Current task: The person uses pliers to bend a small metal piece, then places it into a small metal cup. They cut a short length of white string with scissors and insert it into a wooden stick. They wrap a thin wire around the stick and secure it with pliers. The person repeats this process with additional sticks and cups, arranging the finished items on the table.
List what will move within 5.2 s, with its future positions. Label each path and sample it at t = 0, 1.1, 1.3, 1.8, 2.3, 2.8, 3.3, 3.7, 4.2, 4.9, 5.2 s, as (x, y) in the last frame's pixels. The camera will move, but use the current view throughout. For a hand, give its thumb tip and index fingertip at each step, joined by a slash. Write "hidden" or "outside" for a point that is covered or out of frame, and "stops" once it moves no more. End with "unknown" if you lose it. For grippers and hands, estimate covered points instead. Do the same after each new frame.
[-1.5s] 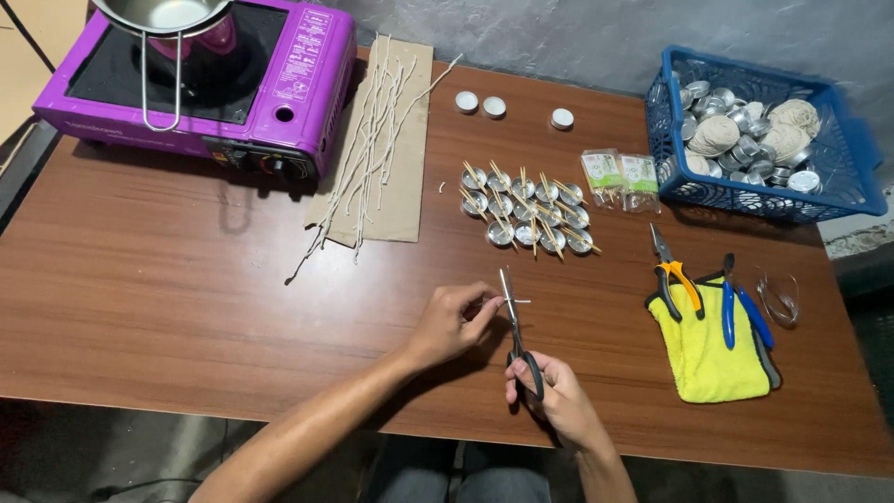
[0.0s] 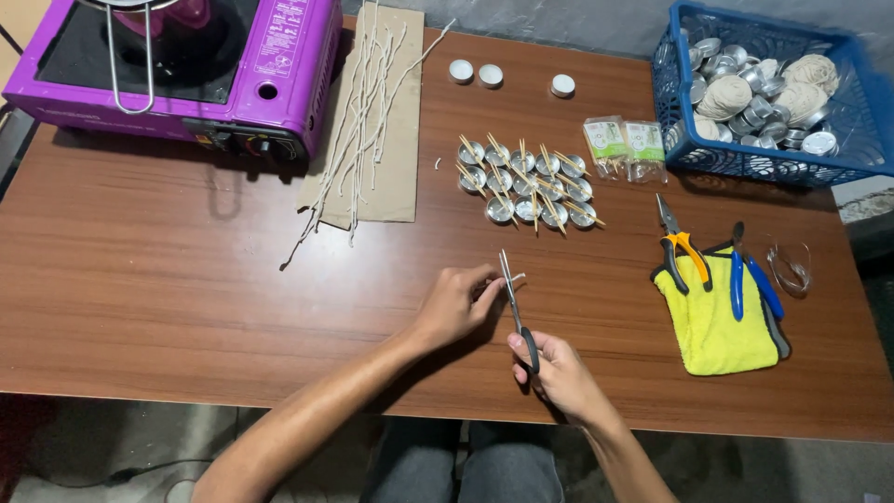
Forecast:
black-handled scissors: (520, 321) (793, 269) (864, 271) (798, 281) stops
short white wick piece: (520, 277) (519, 295) (519, 295) (519, 295) (519, 295) (548, 267) (568, 262) stops
long white string: (494, 282) (376, 201) (372, 191) (363, 200) (354, 208) stops
wooden toothpick: hidden hidden hidden hidden hidden hidden hidden (605, 167) (617, 169) (620, 228) (620, 228)
left hand: (502, 284)/(508, 286) (364, 194)/(362, 195) (360, 197)/(361, 197) (382, 196)/(379, 187) (425, 217)/(424, 214) (435, 230)/(433, 225) stops
right hand: (511, 338)/(521, 362) (771, 293)/(812, 292) (841, 288)/(884, 295) (797, 312)/(821, 299) (580, 310)/(570, 302) (555, 273)/(556, 269) (625, 183)/(621, 176) (616, 170)/(618, 167) (624, 184)/(625, 186) (617, 164)/(619, 160) (627, 166)/(619, 163)

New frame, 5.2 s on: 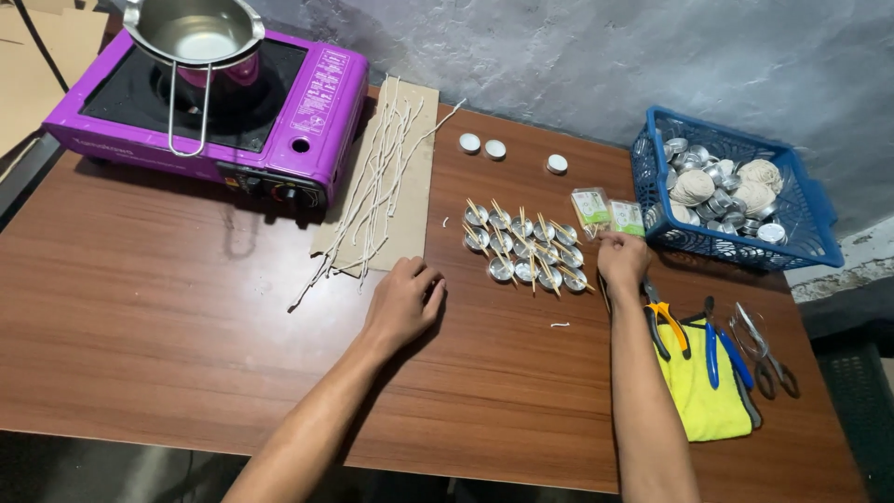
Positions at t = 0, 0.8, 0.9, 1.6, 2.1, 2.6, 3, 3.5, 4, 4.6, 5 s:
wooden toothpick: (605, 295) (605, 295) (605, 295) (605, 294) (603, 300) (614, 310) (502, 325) (495, 323) (492, 327) (496, 318) (497, 319)
wooden toothpick: hidden (599, 232) (607, 237) (602, 286) (601, 298) (612, 307) (501, 324) (496, 321) (495, 324) (498, 318) (500, 318)
left hand: (441, 284)/(438, 285) (440, 283)/(438, 283) (440, 282)/(437, 283) (438, 283)/(435, 283) (439, 282)/(436, 282) (438, 281)/(438, 275) (484, 315)/(488, 305) (480, 320)/(484, 317) (484, 329)/(486, 328) (485, 321)/(487, 319) (485, 320)/(487, 320)
right hand: (610, 239)/(602, 235) (600, 239)/(605, 238) (608, 249)/(616, 248) (608, 305)/(616, 301) (613, 317)/(616, 320) (624, 326)/(627, 328) (521, 336)/(520, 334) (512, 326)/(511, 325) (504, 327)/(504, 324) (511, 321)/(506, 317) (515, 320)/(509, 317)

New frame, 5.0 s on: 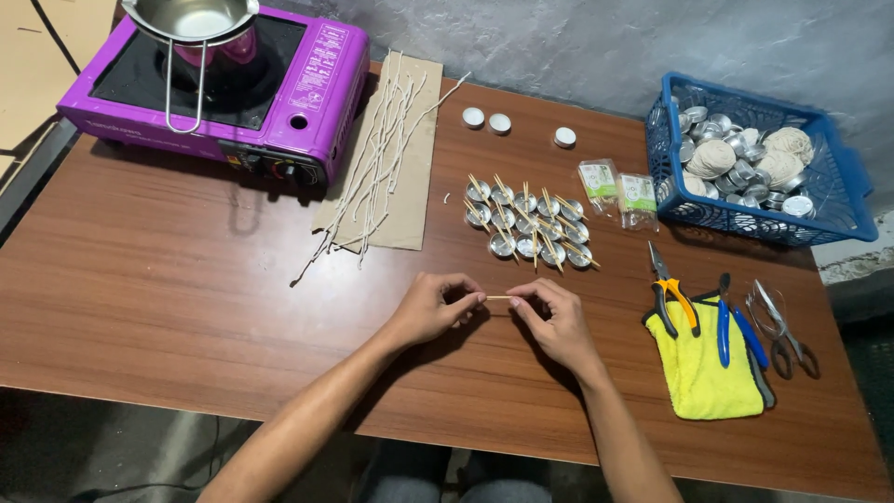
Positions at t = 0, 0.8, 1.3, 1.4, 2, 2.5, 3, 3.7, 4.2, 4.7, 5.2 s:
short white wick piece: (563, 301) (563, 301) (563, 301) (560, 301) (537, 292) (519, 301) (506, 304) (504, 312) stops
left hand: (482, 298)/(485, 297) (488, 305)/(489, 303) (483, 295)/(485, 293) (483, 293)/(485, 291) (488, 302)/(494, 299) (491, 305)/(496, 305) (490, 308)/(493, 309) (488, 310)/(490, 314) (485, 307)/(487, 313) (499, 312)/(505, 303) (496, 318)/(500, 317)
right hand: (513, 298)/(507, 295) (510, 303)/(504, 300) (578, 300)/(575, 289) (570, 306)/(567, 294) (545, 296)/(541, 295) (529, 303)/(527, 302) (508, 310)/(504, 303) (511, 313)/(502, 306) (514, 313)/(508, 311) (515, 306)/(509, 304) (511, 312)/(503, 308)

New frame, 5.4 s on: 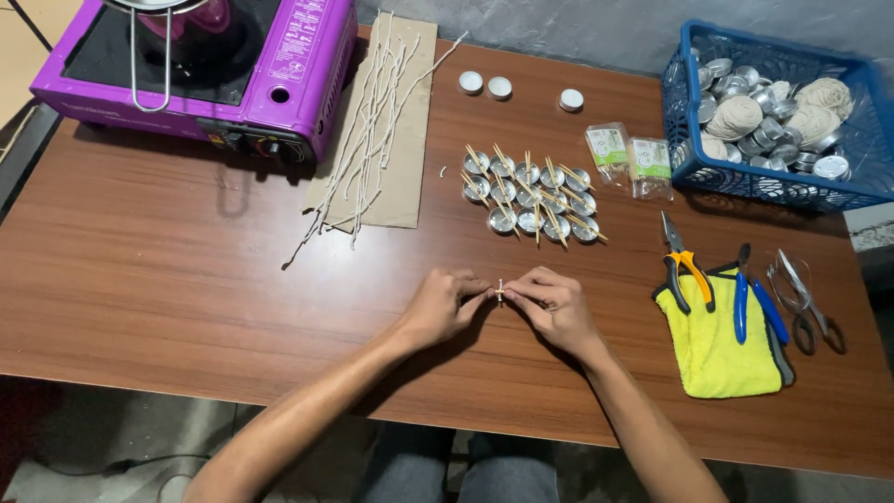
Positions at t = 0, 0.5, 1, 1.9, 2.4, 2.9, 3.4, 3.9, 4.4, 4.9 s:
short white wick piece: (500, 292) (503, 290) (502, 291) (497, 284) (487, 277) (487, 278) (520, 277) (507, 277) (511, 279) (514, 288)
wooden toothpick: (500, 292) (502, 291) (502, 293) (507, 282) (499, 275) (499, 276) (530, 272) (516, 274) (519, 276) (517, 286)
wooden toothpick: (500, 291) (502, 288) (502, 288) (507, 279) (499, 272) (499, 273) (530, 269) (515, 271) (519, 273) (517, 283)
coil of thin wire: (789, 281) (789, 281) (789, 281) (789, 281) (789, 281) (789, 281) (714, 368) (651, 371) (638, 370) (637, 380)
left hand: (490, 299)/(497, 298) (495, 300)/(497, 299) (487, 300)/(492, 300) (482, 295)/(488, 291) (473, 284)/(476, 283) (482, 291)/(479, 286) (511, 290)/(514, 291) (502, 291)/(499, 297) (504, 293)/(504, 296) (500, 300)/(500, 302)
right hand: (508, 293)/(501, 287) (510, 289)/(504, 286) (510, 292)/(506, 289) (525, 284)/(525, 267) (706, 256)/(698, 242) (809, 225)/(809, 212) (620, 298)/(608, 291) (562, 293)/(555, 288) (534, 304)/(519, 279) (524, 298)/(520, 288)

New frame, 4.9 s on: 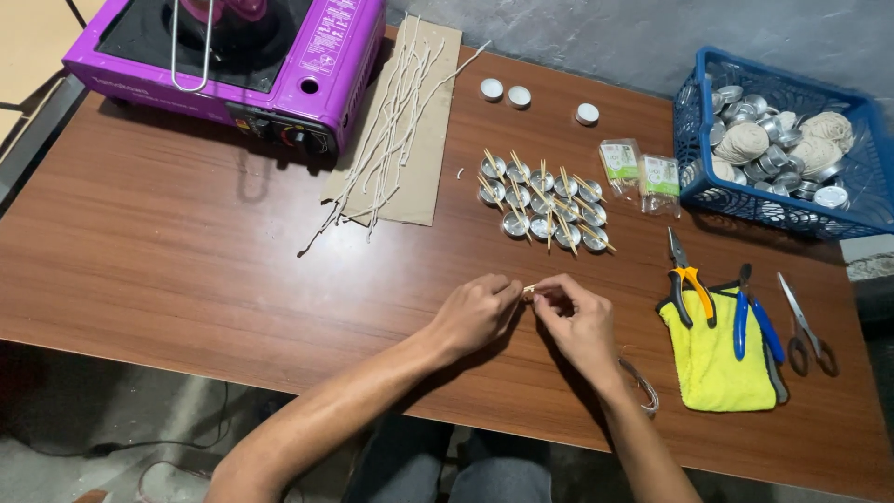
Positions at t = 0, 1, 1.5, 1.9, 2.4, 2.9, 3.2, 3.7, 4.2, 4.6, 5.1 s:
coil of thin wire: (641, 388) (646, 394) (653, 391) (660, 388) (598, 371) (586, 394) (599, 415) (601, 417) (602, 418) (603, 435) (568, 448)
left hand: (512, 302)/(512, 304) (514, 303)/(513, 305) (515, 300)/(513, 303) (520, 298)/(520, 296) (514, 297)/(518, 294) (513, 294)/(519, 290) (515, 297)/(519, 296) (516, 300)/(518, 301) (514, 302)/(517, 304) (513, 306)/(517, 304) (524, 298)/(531, 302)
right hand: (536, 302)/(533, 291) (546, 298)/(550, 277) (570, 321)/(565, 305) (764, 279)/(670, 296) (625, 283)/(610, 280) (584, 285)/(574, 281) (556, 294)/(552, 271) (546, 291)/(533, 282) (539, 295)/(532, 280) (536, 298)/(530, 289) (536, 297)/(532, 289)

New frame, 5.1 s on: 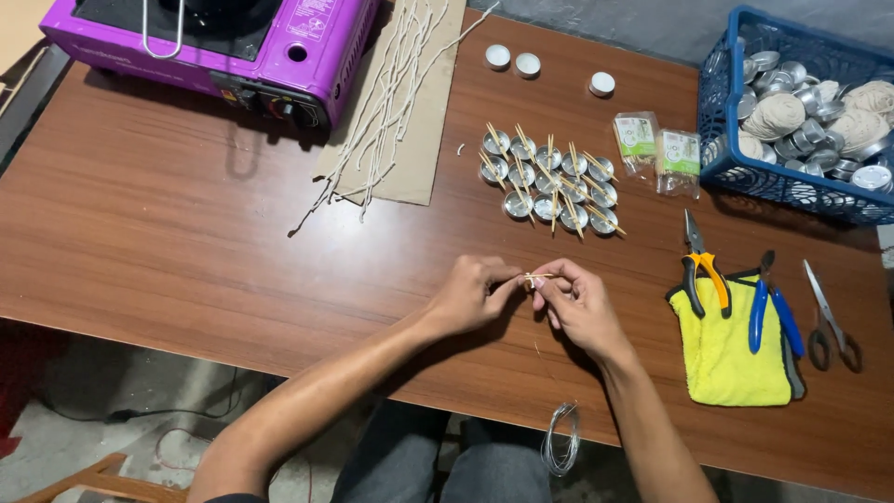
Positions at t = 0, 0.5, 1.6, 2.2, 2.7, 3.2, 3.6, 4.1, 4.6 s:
short white wick piece: (531, 279) (530, 282) (529, 275) (523, 282) (525, 290) (531, 312) (521, 284) (521, 280) (530, 308)
wooden toothpick: (539, 277) (540, 277) (539, 272) (532, 282) (536, 292) (538, 310) (528, 282) (528, 282) (541, 312)
wooden toothpick: (539, 275) (540, 275) (539, 269) (532, 280) (536, 290) (538, 307) (528, 280) (528, 278) (541, 308)
coil of thin wire: (562, 439) (561, 439) (550, 429) (550, 424) (549, 422) (571, 399) (559, 402) (552, 400) (565, 378)
left hand: (522, 282)/(530, 286) (518, 279)/(526, 281) (521, 269)/(522, 290) (515, 282)/(514, 297) (515, 292)/(512, 307) (521, 303)/(501, 326) (514, 274)/(503, 302) (515, 276)/(498, 289) (526, 304)/(505, 312)
right hand: (536, 281)/(532, 273) (536, 280)/(530, 276) (533, 278)/(527, 269) (528, 289)/(525, 274) (536, 290)/(530, 289) (546, 296)/(543, 302) (532, 304)/(525, 296) (527, 309)/(514, 303) (544, 291)/(536, 288)

